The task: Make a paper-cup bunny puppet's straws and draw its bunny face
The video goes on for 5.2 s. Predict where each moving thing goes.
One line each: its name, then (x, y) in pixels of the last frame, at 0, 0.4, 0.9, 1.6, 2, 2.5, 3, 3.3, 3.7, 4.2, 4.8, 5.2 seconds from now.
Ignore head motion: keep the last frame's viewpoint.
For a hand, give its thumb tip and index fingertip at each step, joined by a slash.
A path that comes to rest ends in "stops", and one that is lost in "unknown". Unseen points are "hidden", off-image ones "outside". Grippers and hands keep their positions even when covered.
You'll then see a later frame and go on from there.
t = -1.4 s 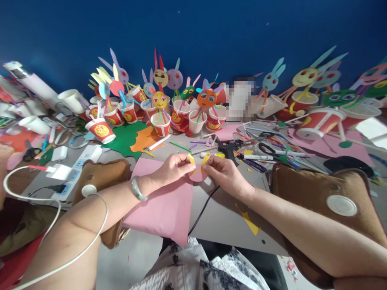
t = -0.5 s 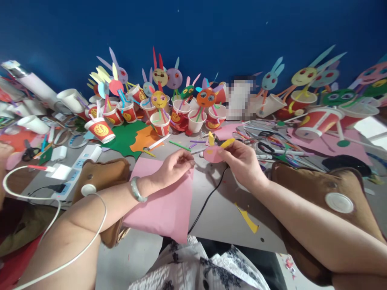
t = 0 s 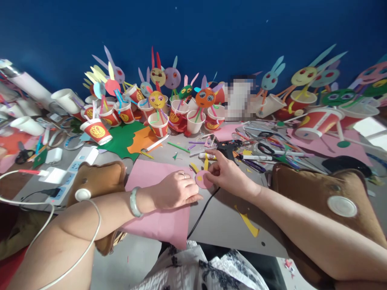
pink paper bunny face with yellow ears: (204, 179) (205, 180) (204, 187) stops
white marker with black end: hidden hidden hidden hidden hidden hidden (258, 188) (218, 209) (224, 201) (230, 198) (238, 204) (239, 206)
black marker cap: hidden hidden hidden hidden hidden hidden hidden (204, 199) (208, 187) (198, 200) (204, 199) (206, 201)
left hand: (201, 197)/(191, 195) (200, 208)/(196, 198) (199, 208)/(192, 203) (199, 209)/(192, 204) (199, 211)/(192, 204) (200, 212)/(193, 204) (199, 210)/(190, 205) (203, 213)/(198, 202) (204, 215)/(207, 188) (204, 209)/(194, 202) (203, 205)/(200, 199) (205, 209)/(203, 198)
right hand: (208, 174)/(203, 153) (208, 176)/(201, 152) (228, 156)/(224, 147) unknown

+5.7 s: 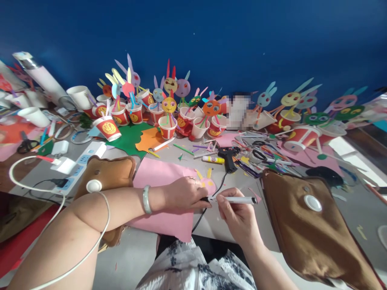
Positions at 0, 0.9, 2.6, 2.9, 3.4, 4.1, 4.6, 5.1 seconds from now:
white marker with black end: (235, 200) (239, 209) (299, 175) (257, 191) (235, 191) (231, 197) (228, 197) (230, 187)
black marker cap: (204, 199) hidden hidden hidden hidden (207, 217) stops
left hand: (211, 207)/(201, 198) (212, 210)/(208, 197) (200, 208)/(193, 210) (199, 211)/(193, 213) (199, 223)/(199, 211) (203, 218)/(200, 210) stops
right hand: (219, 193)/(221, 201) (225, 203)/(226, 208) (292, 189)/(270, 182) (232, 184)/(230, 180) (221, 187)/(222, 185) (219, 194)/(217, 190) (218, 193)/(215, 189) (220, 193)/(211, 185)

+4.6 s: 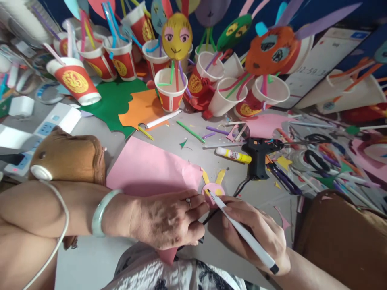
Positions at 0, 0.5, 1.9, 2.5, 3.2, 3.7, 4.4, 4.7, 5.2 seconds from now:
white marker with black end: (243, 231) (253, 218) (251, 223) (241, 224) (239, 223) (237, 222) stops
left hand: (198, 241)/(197, 224) (197, 240)/(192, 225) (196, 238)/(198, 222) (195, 239)/(194, 222) (194, 236)/(194, 222) (197, 234)/(196, 222) (195, 231)/(197, 221) stops
right hand: (226, 214)/(224, 213) (230, 215)/(220, 206) (230, 208)/(231, 205) (222, 206)/(223, 207) (220, 207)/(220, 208) (220, 207)/(218, 208) (218, 205)/(218, 206) stops

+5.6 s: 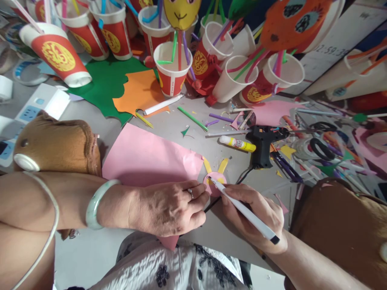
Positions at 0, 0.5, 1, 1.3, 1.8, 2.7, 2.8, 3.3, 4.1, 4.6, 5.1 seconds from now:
white marker with black end: (243, 209) (245, 211) (248, 212) (247, 210) (250, 211) (258, 210) (258, 210) (258, 210) (261, 211) stops
right hand: (225, 194)/(226, 196) (226, 194)/(228, 196) (227, 195)/(229, 197) (227, 193)/(230, 195) (228, 193)/(231, 196) (235, 192)/(240, 195) (234, 192)/(240, 194) (236, 192)/(240, 196) (237, 191)/(242, 194) (235, 190)/(241, 192) (238, 190)/(244, 193)

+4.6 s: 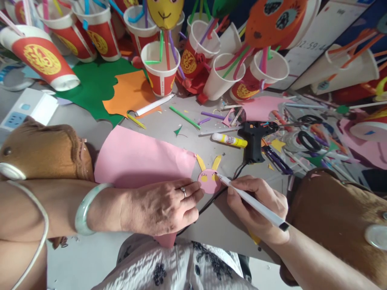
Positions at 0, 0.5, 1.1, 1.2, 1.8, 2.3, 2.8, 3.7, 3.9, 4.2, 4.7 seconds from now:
white marker with black end: (252, 201) (254, 202) (256, 204) (257, 204) (258, 205) (259, 205) (258, 220) (248, 214) (247, 213) (247, 212) (243, 211)
left hand: (190, 214)/(196, 206) (189, 215)/(195, 206) (189, 215)/(193, 207) (188, 216)/(193, 207) (188, 215)/(194, 207) (188, 214)/(193, 207) (188, 214)/(196, 206) (186, 207)/(189, 202) (187, 207)/(189, 203) (187, 207)/(191, 203) (182, 208)/(188, 203)
right hand: (228, 185)/(234, 187) (232, 185)/(237, 188) (232, 186)/(237, 189) (233, 186)/(238, 189) (234, 188)/(239, 191) (235, 187)/(240, 191) (230, 199)/(234, 204) (227, 196)/(229, 201) (226, 196)/(228, 200) (226, 196)/(228, 199) (223, 195)/(226, 197)

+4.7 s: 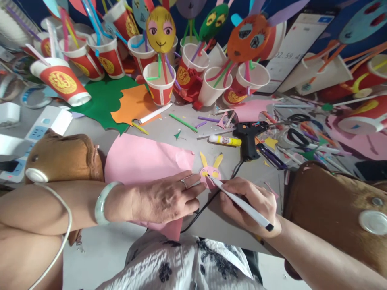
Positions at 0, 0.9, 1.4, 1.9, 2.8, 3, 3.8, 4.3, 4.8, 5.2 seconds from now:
white marker with black end: (240, 202) (233, 204) (231, 205) (230, 205) (230, 204) (231, 205) (234, 203) (250, 205) (249, 204) (247, 203)
right hand: (222, 190)/(224, 191) (217, 193)/(218, 197) (216, 195)/(216, 197) (217, 194)/(218, 197) (216, 192)/(217, 196) (217, 191)/(217, 196) (219, 191)/(222, 195) (230, 190)/(233, 193) stops

